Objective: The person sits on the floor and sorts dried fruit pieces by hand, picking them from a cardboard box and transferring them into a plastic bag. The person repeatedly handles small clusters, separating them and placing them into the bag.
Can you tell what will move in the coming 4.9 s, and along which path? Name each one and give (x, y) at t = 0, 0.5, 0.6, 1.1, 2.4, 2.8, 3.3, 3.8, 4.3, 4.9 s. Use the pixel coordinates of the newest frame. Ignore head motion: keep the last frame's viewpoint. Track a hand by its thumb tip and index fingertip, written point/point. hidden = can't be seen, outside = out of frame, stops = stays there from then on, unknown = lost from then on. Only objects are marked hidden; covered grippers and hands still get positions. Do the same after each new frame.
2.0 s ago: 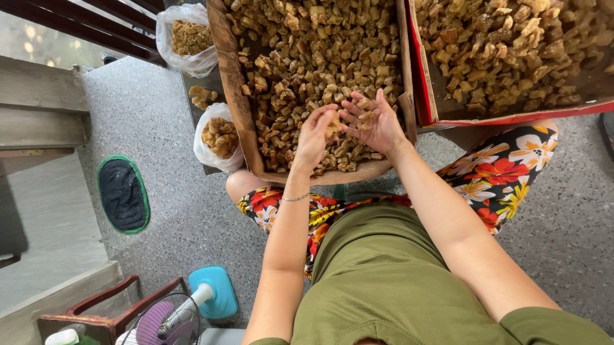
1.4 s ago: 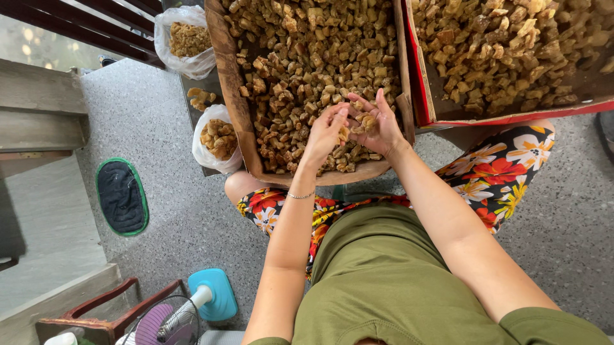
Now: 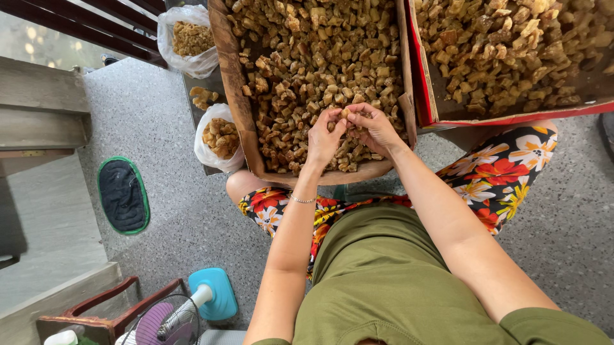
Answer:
handful of dried fruit pieces: (348, 116) (351, 121) (352, 122) (362, 124) (368, 116) (520, 23) hidden hidden hidden hidden
handful of dried fruit pieces: hidden hidden hidden hidden hidden hidden hidden (345, 124) (357, 118) (355, 114)
left hand: (344, 120)/(339, 109) (338, 120)/(344, 114) (336, 117)/(343, 112) (349, 111)/(360, 104) (327, 149)/(311, 122) (325, 170)/(314, 143) (318, 166)/(311, 145) (336, 120)/(341, 112) (348, 104)/(353, 96) (319, 97)/(334, 94)
right hand: (353, 114)/(351, 109) (356, 114)/(351, 111) (358, 113)/(349, 109) (379, 92)/(350, 102) (377, 92)/(359, 88) outside (490, 13)/(500, 1) (370, 96)/(346, 99) (384, 90)/(349, 96) (384, 89)/(349, 96)

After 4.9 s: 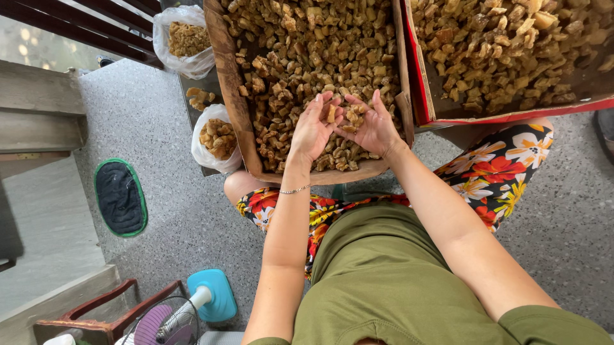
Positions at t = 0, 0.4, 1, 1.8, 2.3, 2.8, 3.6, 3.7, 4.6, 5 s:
handful of dried fruit pieces: (352, 115) (361, 118) (362, 119) (361, 116) (361, 118) (357, 124) (373, 112) (369, 111) (357, 119) (358, 118)
left hand: (316, 97)/(331, 94) (334, 109)/(337, 99) (337, 167)/(328, 146) (334, 110)/(338, 99) (329, 111)/(332, 98) (343, 111)/(345, 85) (336, 136)/(330, 120) (337, 142)/(330, 126) (341, 109)/(346, 101) (338, 103)/(344, 96)
right hand: (380, 90)/(346, 96) (380, 91)/(349, 95) (379, 92)/(355, 97) (377, 92)/(351, 95) (370, 100)/(353, 92) (378, 92)/(346, 101) (382, 92)/(373, 87) (382, 91)/(370, 88) (374, 93)/(347, 96) (372, 98)/(348, 92)

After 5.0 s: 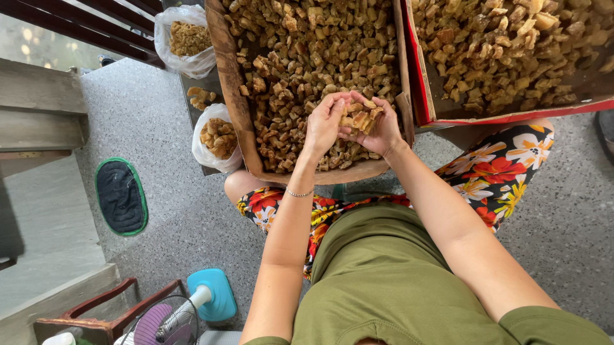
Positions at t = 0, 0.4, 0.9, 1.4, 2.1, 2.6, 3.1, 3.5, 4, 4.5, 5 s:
handful of dried fruit pieces: (360, 117) (363, 115) (367, 114) (380, 109) hidden hidden hidden hidden hidden hidden hidden
handful of dried fruit pieces: hidden hidden hidden hidden hidden (350, 120) (358, 121) (351, 119) (363, 124) (349, 128) (347, 133)
left hand: (339, 102)/(346, 95) (338, 107)/(344, 100) (333, 121)/(331, 103) (331, 137)/(314, 115) (325, 141)/(318, 124) (350, 133)/(347, 104) (345, 119)/(349, 97) (337, 114)/(339, 96) (362, 132)/(360, 116) (341, 117)/(343, 113) (333, 113)/(333, 115)
right hand: (373, 98)/(350, 91) (378, 94)/(355, 92) (382, 89)/(359, 93) (397, 80)/(379, 89) (494, 12)/(486, 16) (377, 93)/(352, 97) (378, 91)/(351, 96) (381, 90)/(349, 98) (378, 92)/(345, 98) (355, 108)/(341, 112) (345, 120)/(338, 119)

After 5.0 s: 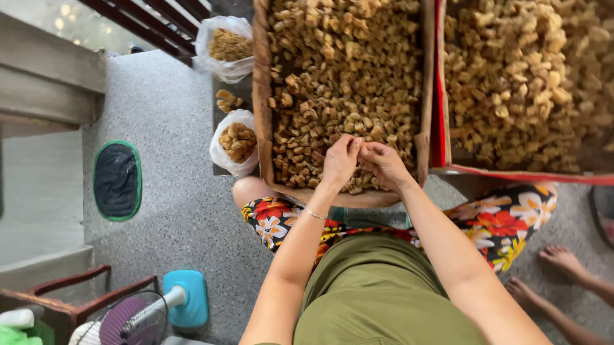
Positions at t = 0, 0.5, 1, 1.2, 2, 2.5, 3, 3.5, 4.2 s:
handful of dried fruit pieces: (366, 161) (374, 155) (355, 167) (357, 169) (402, 145) (403, 147) (381, 150) (384, 152) (396, 147)
left hand: (358, 140)/(357, 142) (334, 144)/(339, 124) (341, 144)/(345, 135) (346, 152)/(349, 143) (378, 152)/(375, 131) (368, 164)/(365, 144) (354, 140)/(364, 140) (377, 139)/(387, 118) (363, 162)/(362, 141)
right hand: (366, 148)/(359, 147) (392, 133)/(378, 140) (353, 149)/(345, 149) (354, 153)/(349, 154) (415, 129)/(406, 129) (413, 129)/(404, 125) (398, 129)/(376, 127) (398, 129)/(372, 132) (413, 127)/(397, 125)

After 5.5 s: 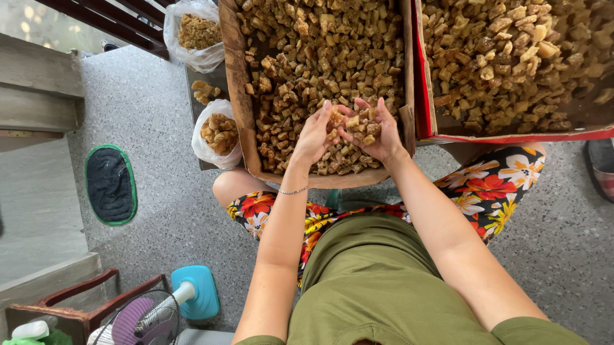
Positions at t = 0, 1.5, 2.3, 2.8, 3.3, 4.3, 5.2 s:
handful of dried fruit pieces: (364, 127) (430, 97) hidden hidden hidden hidden hidden
left hand: (329, 103)/(345, 109) (320, 140)/(325, 138) (376, 146)/(371, 117) (354, 139)/(354, 119) (325, 117)/(327, 107) (324, 121)/(332, 119) (351, 113)/(358, 106)
right hand: (383, 98)/(358, 102) (460, 70)/(434, 78) (405, 88)/(401, 85) (384, 100)/(368, 98) (388, 98)/(359, 99) (378, 102)/(356, 102) (374, 104)/(358, 112)

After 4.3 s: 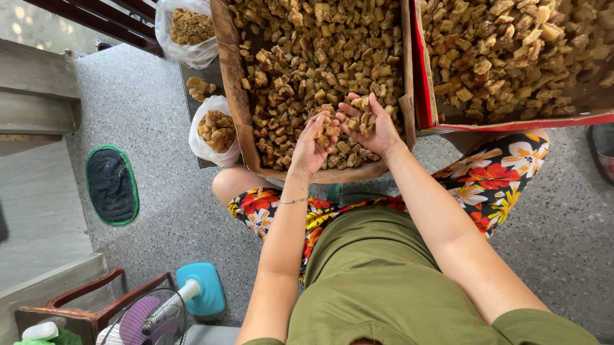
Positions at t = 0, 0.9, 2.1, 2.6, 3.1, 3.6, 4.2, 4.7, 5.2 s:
left hand: (318, 117)/(327, 114) (345, 107)/(353, 99) (320, 108)/(344, 119) (326, 114)/(328, 98) (355, 115)/(353, 89) (365, 126)/(362, 109) (346, 116)/(348, 101) (341, 137)/(324, 113) (344, 131)/(329, 115)
right hand: (373, 94)/(351, 96) (369, 97)/(353, 105) (375, 94)/(350, 96) (377, 91)/(350, 93) (376, 92)/(350, 105) (376, 94)/(354, 97) (371, 98)/(354, 98) (374, 94)/(359, 101) (511, 41)/(516, 23)

